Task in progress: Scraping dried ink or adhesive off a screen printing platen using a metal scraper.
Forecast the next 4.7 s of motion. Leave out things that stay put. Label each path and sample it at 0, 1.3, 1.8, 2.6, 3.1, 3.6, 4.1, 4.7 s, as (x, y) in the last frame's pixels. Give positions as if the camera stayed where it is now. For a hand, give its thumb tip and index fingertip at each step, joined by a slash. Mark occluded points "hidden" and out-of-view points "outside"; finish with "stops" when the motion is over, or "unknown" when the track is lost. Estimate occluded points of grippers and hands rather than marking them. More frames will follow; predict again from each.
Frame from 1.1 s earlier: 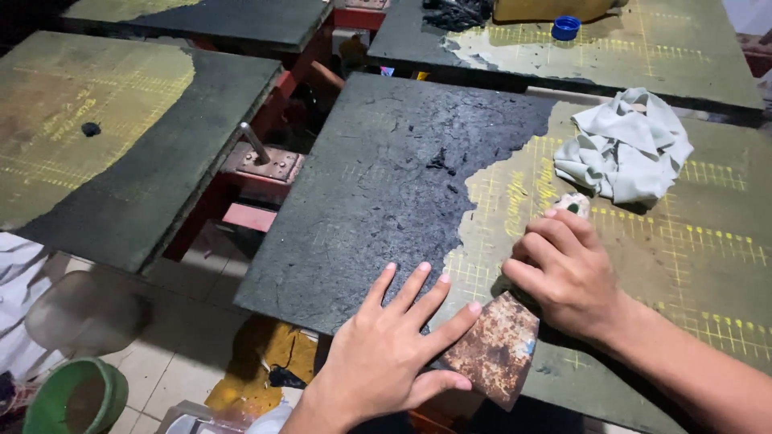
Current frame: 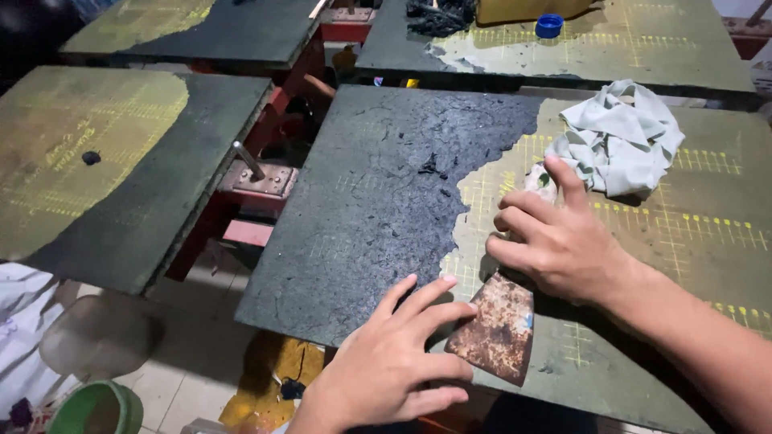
rusty metal scraper: (503, 307) (499, 306) (526, 341) (531, 366) (529, 380) (542, 380) (534, 384) (519, 382)
left hand: (469, 392)/(463, 379) (440, 391)/(441, 361) (446, 389)/(446, 379) (448, 388)/(456, 355) (445, 380)/(444, 375) (443, 375)/(437, 371) (437, 374)/(434, 369) (440, 381)/(443, 376)
right hand: (509, 232)/(503, 245) (526, 233)/(514, 239) (583, 330)/(562, 294) (601, 383)/(550, 342) (596, 402)/(543, 367) (610, 398)/(564, 365) (599, 404)/(553, 371) (579, 401)/(533, 360)

